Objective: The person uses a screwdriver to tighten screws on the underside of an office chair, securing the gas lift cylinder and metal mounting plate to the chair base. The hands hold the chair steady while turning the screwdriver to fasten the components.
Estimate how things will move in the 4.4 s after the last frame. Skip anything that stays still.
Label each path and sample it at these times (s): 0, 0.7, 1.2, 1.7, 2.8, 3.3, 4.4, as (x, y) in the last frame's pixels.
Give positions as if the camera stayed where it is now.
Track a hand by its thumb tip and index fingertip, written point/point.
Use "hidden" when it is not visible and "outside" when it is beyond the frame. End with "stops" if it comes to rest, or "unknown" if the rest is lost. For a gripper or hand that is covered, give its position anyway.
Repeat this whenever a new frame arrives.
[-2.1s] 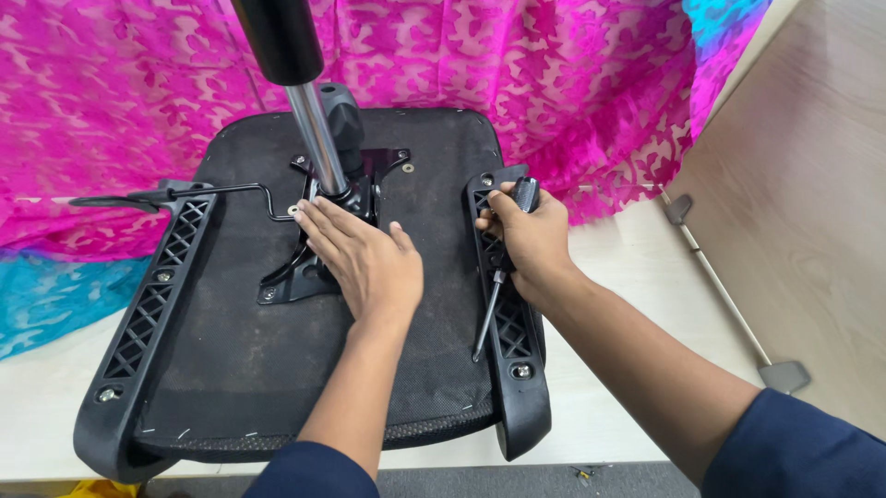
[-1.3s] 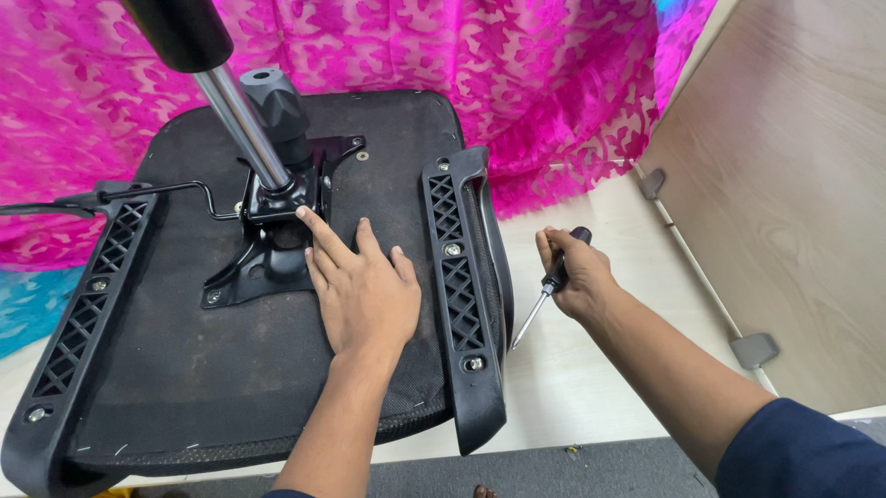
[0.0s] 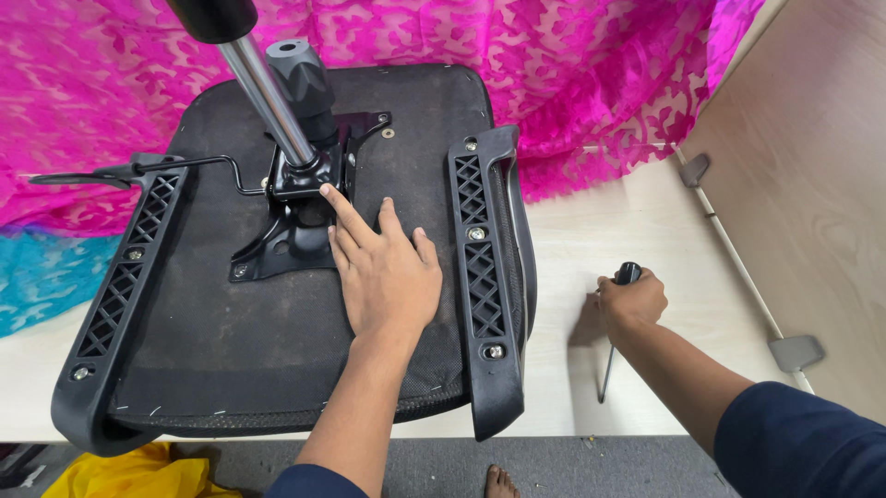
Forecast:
black-handled screwdriver: (617, 318) (617, 319) (574, 304) (554, 252) (376, 250) (276, 179) (212, 149)
left hand: (415, 230)/(377, 198) (413, 231)/(375, 200) (408, 232)/(367, 199) (349, 220)/(286, 194) (266, 233)/(225, 198) (253, 225)/(238, 195) (250, 237)/(244, 208)
right hand: (603, 283)/(617, 283) (602, 280)/(611, 280) (553, 247)/(552, 262) (522, 178)/(510, 189) (360, 195)/(359, 182) (238, 153)/(277, 62) (191, 130)/(190, 62)

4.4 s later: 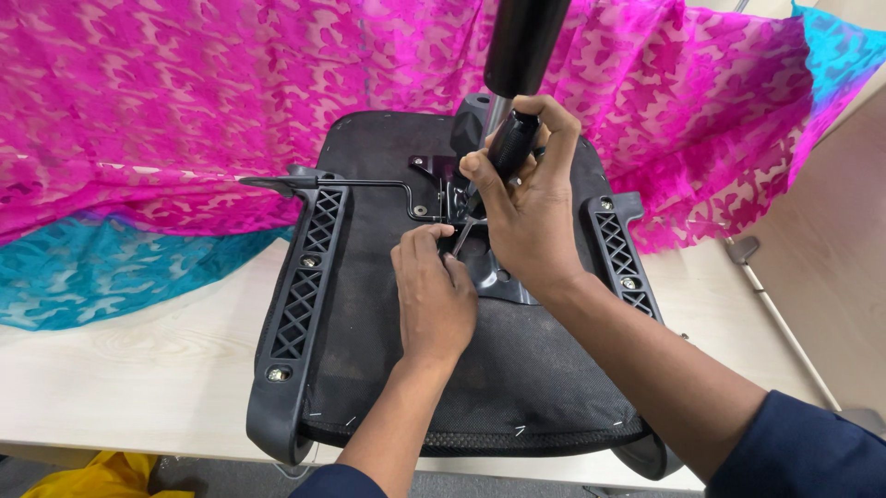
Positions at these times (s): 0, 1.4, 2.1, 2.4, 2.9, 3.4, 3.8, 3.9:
black-handled screwdriver: (491, 177) (423, 187) (447, 211) (462, 223) (445, 201) (411, 165) (376, 131) (368, 125)
left hand: (451, 259)/(447, 230) (405, 260)/(403, 242) (411, 251)/(409, 249) (413, 254)/(410, 249) (408, 245)/(405, 246) (396, 240)/(397, 245) (388, 232)/(390, 237) (386, 229)/(389, 232)
right hand: (470, 157)/(516, 103) (407, 148)/(464, 72) (438, 194)/(466, 129) (455, 218)/(493, 145) (445, 190)/(478, 125) (410, 157)/(421, 80) (378, 124)/(369, 39) (373, 121)/(361, 35)

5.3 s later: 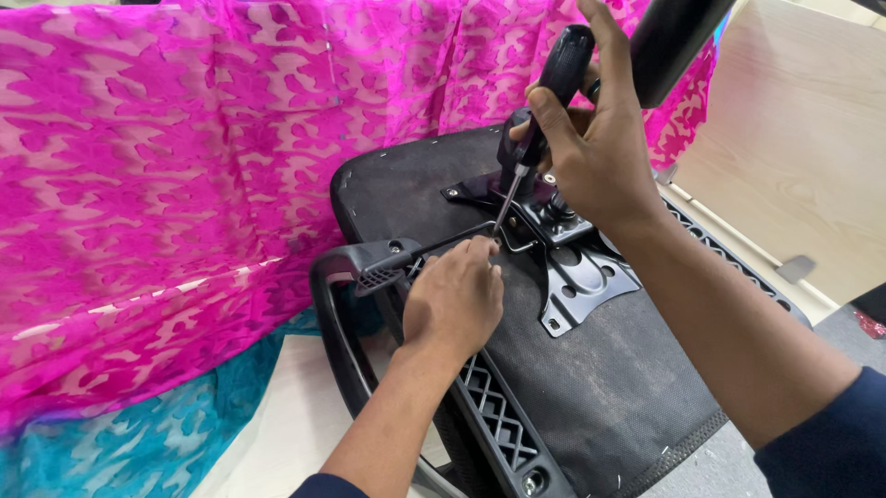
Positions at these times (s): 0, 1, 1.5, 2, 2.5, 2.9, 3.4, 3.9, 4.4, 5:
black-handled screwdriver: (539, 131) (465, 140) (469, 133) (466, 104) (464, 104) (466, 102) (464, 103) (463, 103) (461, 105) (469, 107)
left hand: (496, 264)/(489, 244) (494, 273)/(496, 274) (499, 275)/(498, 273) (497, 276)/(498, 275) (499, 276)/(499, 275) (499, 272)/(499, 272) (497, 275)/(498, 274) stops
right hand: (536, 97)/(587, 7) (454, 120)/(478, 48) (452, 136)/(488, 36) (447, 102)/(481, 9) (444, 107)/(468, 16) (447, 103)/(474, 11) (442, 102)/(472, 9) (448, 76)/(456, 18) (449, 76)/(461, 24) (454, 49)/(469, 28)

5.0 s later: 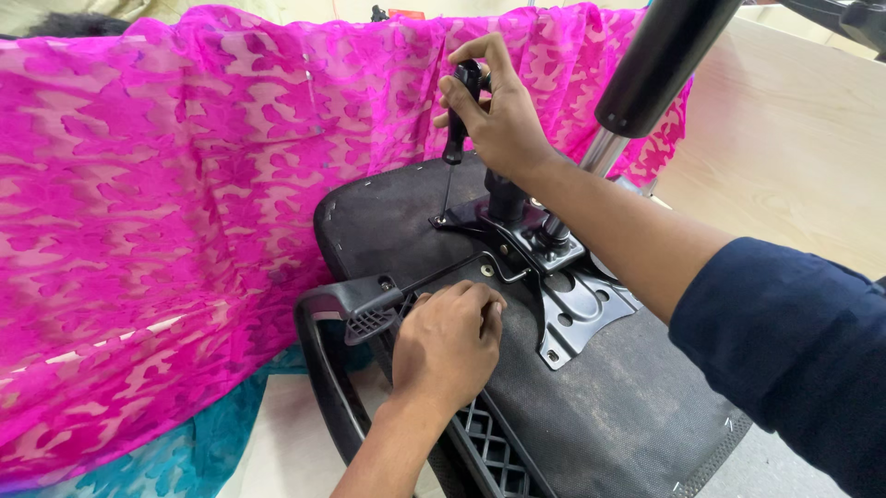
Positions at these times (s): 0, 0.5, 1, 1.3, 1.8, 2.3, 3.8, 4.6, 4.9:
black-handled screwdriver: (457, 137) (471, 151) (462, 143) (453, 147) (459, 143) (454, 140) (469, 141) stops
right hand: (439, 81)/(453, 60) (466, 94)/(478, 120) (449, 100)/(482, 103) (439, 104)/(458, 99) (435, 115)/(490, 114) (435, 106)/(445, 95) (451, 80)/(489, 106) (453, 85)/(463, 76) (453, 90)/(463, 76)

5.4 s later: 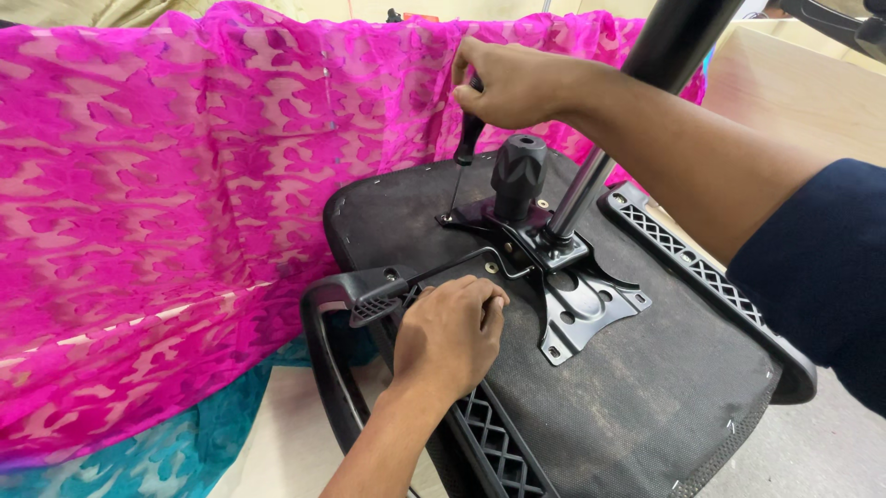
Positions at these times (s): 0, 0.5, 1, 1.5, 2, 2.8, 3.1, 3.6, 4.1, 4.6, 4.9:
right hand: (465, 94)/(467, 79) (459, 89)/(479, 99) (457, 84)/(491, 103) (460, 85)/(492, 101) (463, 92)/(510, 110) (455, 88)/(465, 78) (459, 97)/(470, 76) (464, 96)/(469, 77) (456, 102)/(467, 90) (466, 91)/(504, 110) (466, 100)/(478, 90)

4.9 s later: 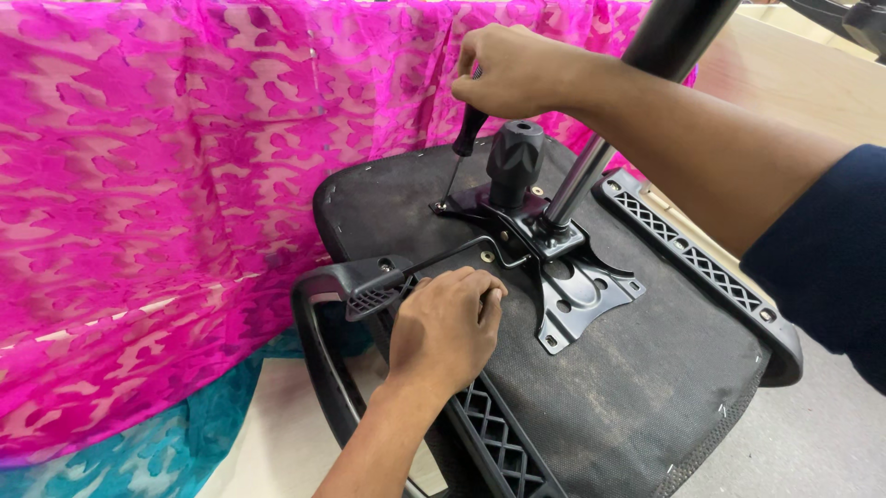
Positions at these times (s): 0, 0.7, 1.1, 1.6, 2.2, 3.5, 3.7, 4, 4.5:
right hand: (461, 84)/(473, 73) (453, 74)/(490, 60) (450, 78)/(479, 35) (452, 82)/(475, 64) (457, 62)/(500, 55) (465, 62)/(492, 67) (468, 62)/(513, 99) (475, 63)/(496, 67) (474, 58)/(489, 78)

